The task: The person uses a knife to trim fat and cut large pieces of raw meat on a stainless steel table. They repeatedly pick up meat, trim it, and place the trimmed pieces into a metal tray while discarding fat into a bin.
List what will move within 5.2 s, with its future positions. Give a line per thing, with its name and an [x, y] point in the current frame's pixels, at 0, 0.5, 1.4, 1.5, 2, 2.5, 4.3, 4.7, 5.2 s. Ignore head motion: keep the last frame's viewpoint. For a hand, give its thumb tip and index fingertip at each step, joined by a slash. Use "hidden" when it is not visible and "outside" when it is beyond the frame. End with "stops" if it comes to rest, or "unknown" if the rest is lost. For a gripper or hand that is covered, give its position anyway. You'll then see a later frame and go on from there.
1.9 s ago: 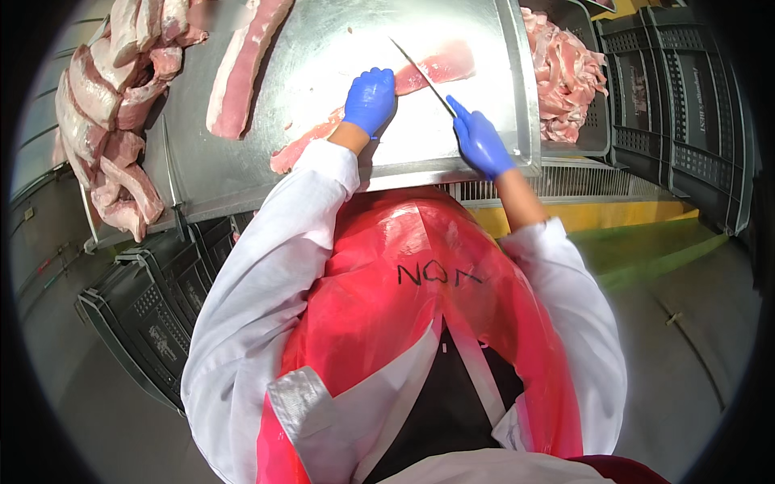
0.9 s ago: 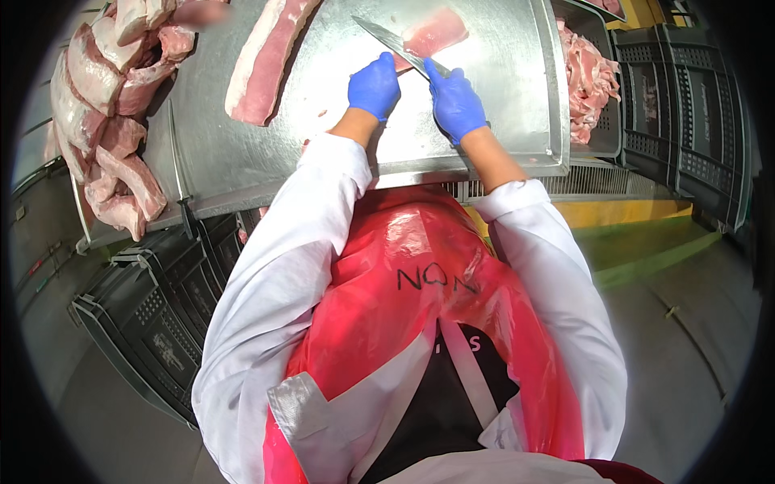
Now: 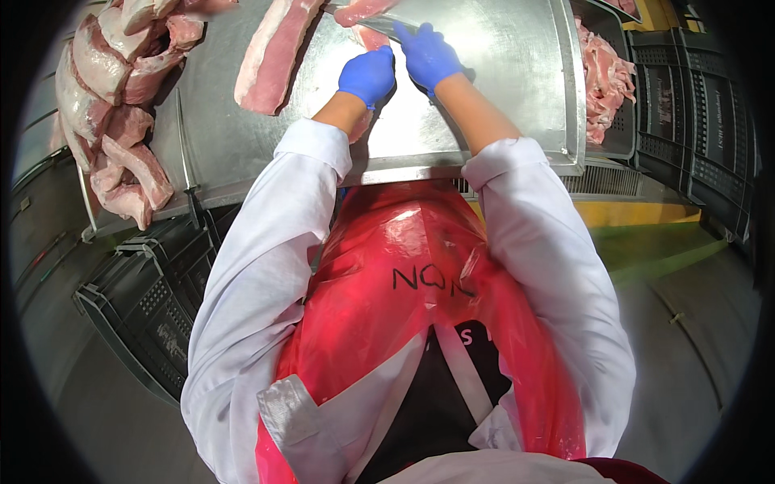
black-handled knife: [381, 24] [389, 21] [402, 23] [408, 31] [440, 39] [470, 50] [484, 27] [442, 108] [452, 106]
long thin strip of meat and fat: [371, 44] [349, 32] [372, 35] [371, 31] [399, 66] [361, 47] [403, 62] [401, 94] [397, 110]
left hand: [385, 64]/[383, 60] [375, 33]/[365, 19] [387, 38]/[380, 34] [380, 37]/[373, 32] [433, 62]/[428, 58] [358, 52]/[352, 50] [417, 72]/[400, 41] [396, 120]/[394, 116] [378, 130]/[376, 130]
right hand: [414, 48]/[400, 24] [420, 40]/[412, 25] [422, 43]/[411, 18] [442, 52]/[431, 26] [447, 46]/[443, 24] [494, 78]/[486, 56] [520, 81]/[510, 52] [488, 131]/[472, 109] [500, 129]/[487, 103]

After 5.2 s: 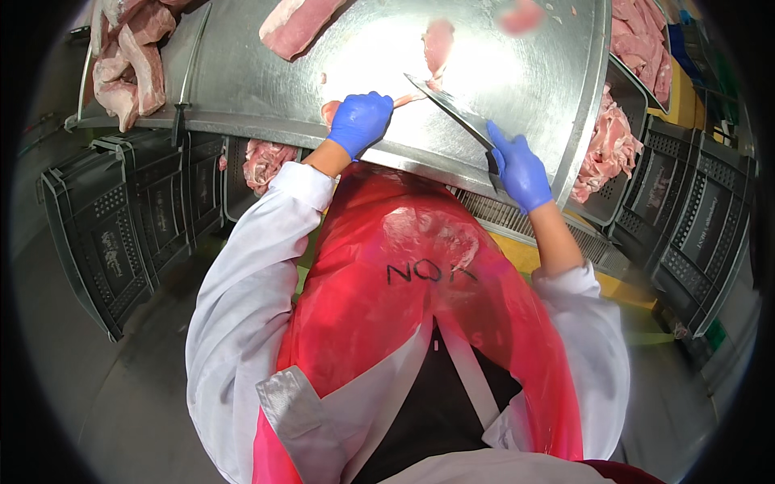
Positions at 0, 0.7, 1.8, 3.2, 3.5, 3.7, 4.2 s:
black-handled knife: [458, 115] [450, 96] [442, 77] [523, 150] [532, 165] [536, 196] [547, 176]
long thin strip of meat and fat: [406, 99] [392, 103] [379, 72] [547, 59] hidden hidden hidden
small lean meat piece: hidden hidden [453, 59] [507, 107] [507, 107] [507, 107] [389, 84]
left hand: [380, 111]/[378, 111] [361, 122]/[357, 118] [370, 77]/[367, 75] [675, 29]/[658, 34] unknown
right hand: [495, 152]/[492, 125] [483, 134]/[479, 111] [473, 114]/[472, 89] [526, 193]/[519, 176] [530, 213]/[526, 190] [525, 239]/[527, 219] [546, 210]/[548, 190]

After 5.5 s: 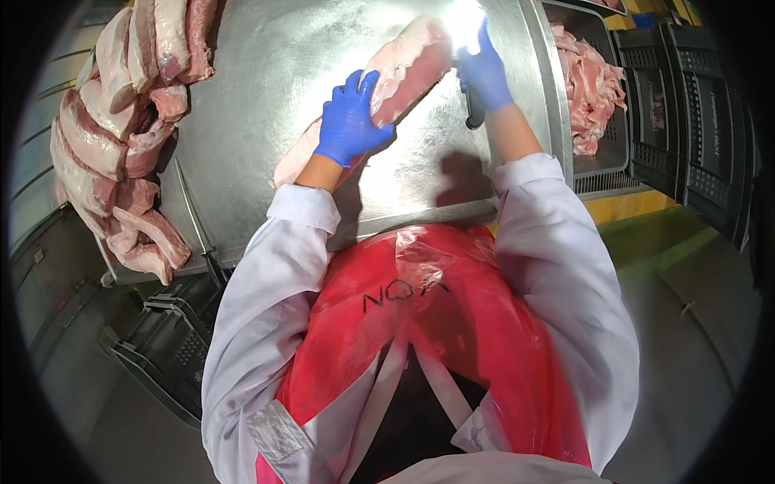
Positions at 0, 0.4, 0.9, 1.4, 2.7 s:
black-handled knife: [465, 36] [446, 44] [464, 133] [457, 39] [421, 98]
long pork loin: [369, 99] [374, 98] [379, 98] [372, 87] [348, 120]
left hand: [388, 126]/[374, 73] [387, 123]/[374, 75] [385, 119]/[371, 77] [409, 20]/[402, 26] outside/[407, 0]
right hand: [461, 51]/[483, 21] [444, 68]/[461, 35] [483, 185]/[489, 140] [447, 52]/[463, 21] [426, 110]/[418, 71]

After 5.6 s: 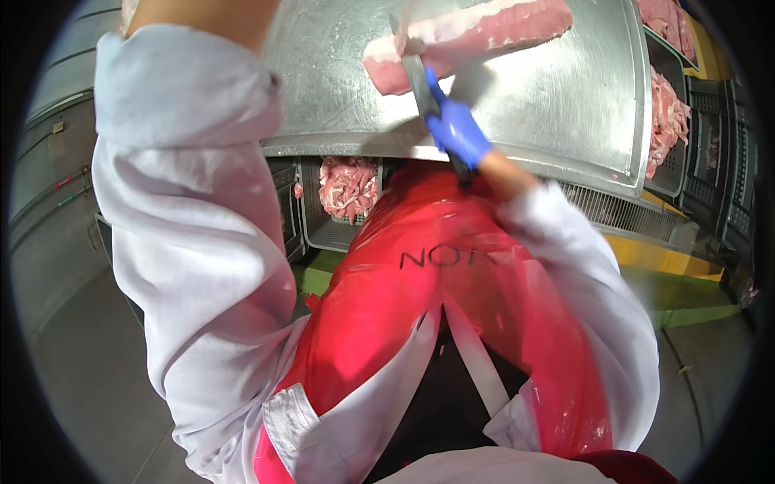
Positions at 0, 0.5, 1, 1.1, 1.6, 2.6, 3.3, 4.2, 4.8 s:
black-handled knife: [419, 82] [394, 34] [445, 53] [509, 22] [561, 14] [540, 0] [535, 23] [519, 28] [504, 41]
narrow strip of fat: hidden [410, 11] [687, 42] hidden hidden hidden hidden hidden hidden
right hand: [430, 97]/[434, 59] [403, 85]/[402, 53] [457, 66]/[453, 25] [516, 34]/[512, 18] [559, 35]/[562, 17] [548, 22]/outside [542, 39]/[541, 15] [522, 36]/[525, 14] [511, 56]/[512, 28]

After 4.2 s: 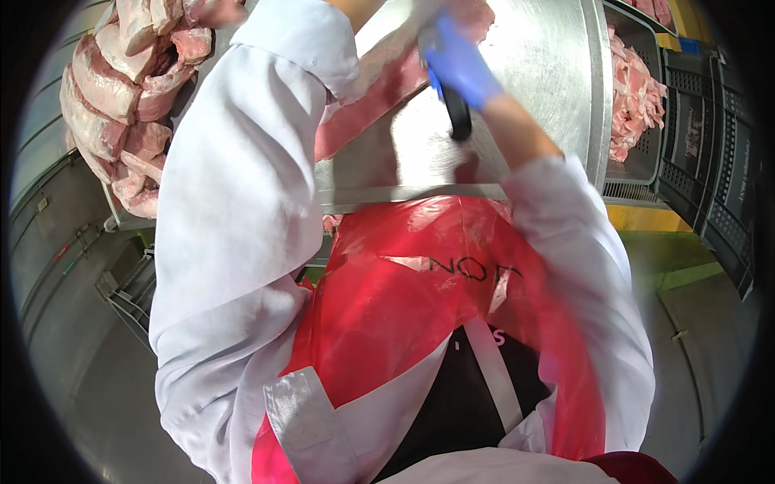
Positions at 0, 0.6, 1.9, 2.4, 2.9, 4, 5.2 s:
black-handled knife: [430, 51] [414, 74] [359, 120] [330, 113] [316, 140] [360, 85] [356, 82]
long pork loin: [390, 82] [378, 91] hidden hidden [339, 100] [339, 100] [394, 65]
right hand: [432, 63]/[437, 27] [423, 95]/[423, 51] [373, 140]/[367, 94] [341, 139]/[334, 102] [338, 161]/[320, 116] [391, 117]/[377, 76] [365, 107]/[363, 65]

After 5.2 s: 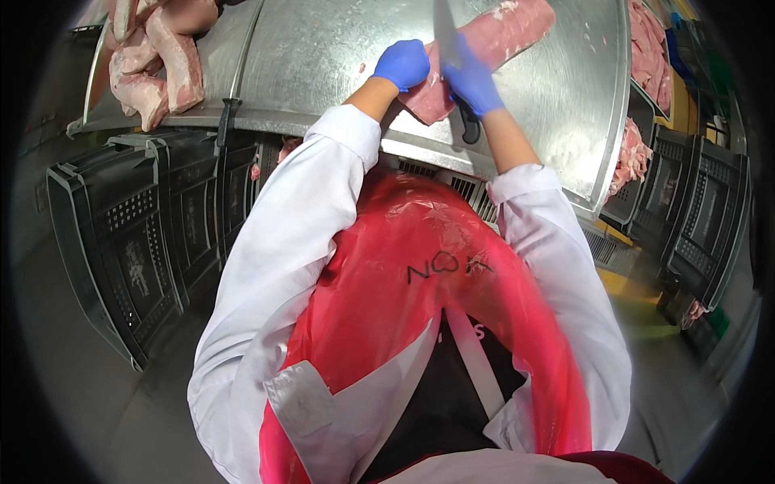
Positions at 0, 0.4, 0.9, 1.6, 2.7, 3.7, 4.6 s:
black-handled knife: [448, 46] [432, 68] [419, 116] [526, 33] [497, 7] [451, 65] [500, 95]
long pork loin: [478, 51] [472, 53] [465, 56] [472, 60] [467, 68] [477, 55] [476, 64]
small fat scrap: hidden hidden [389, 58] [279, 149] hidden hidden hidden
left hand: [423, 53]/[414, 58] [424, 51]/[417, 57] [384, 59]/[383, 70] [283, 147]/[277, 133] [477, 9]/[467, 15] outside [462, 108]/[440, 66]
right hand: [448, 68]/[457, 38] [442, 101]/[446, 67] [432, 156]/[431, 114] [526, 49]/[533, 26] [504, 31]/[505, 6] [464, 87]/[463, 57] [516, 108]/[512, 98]

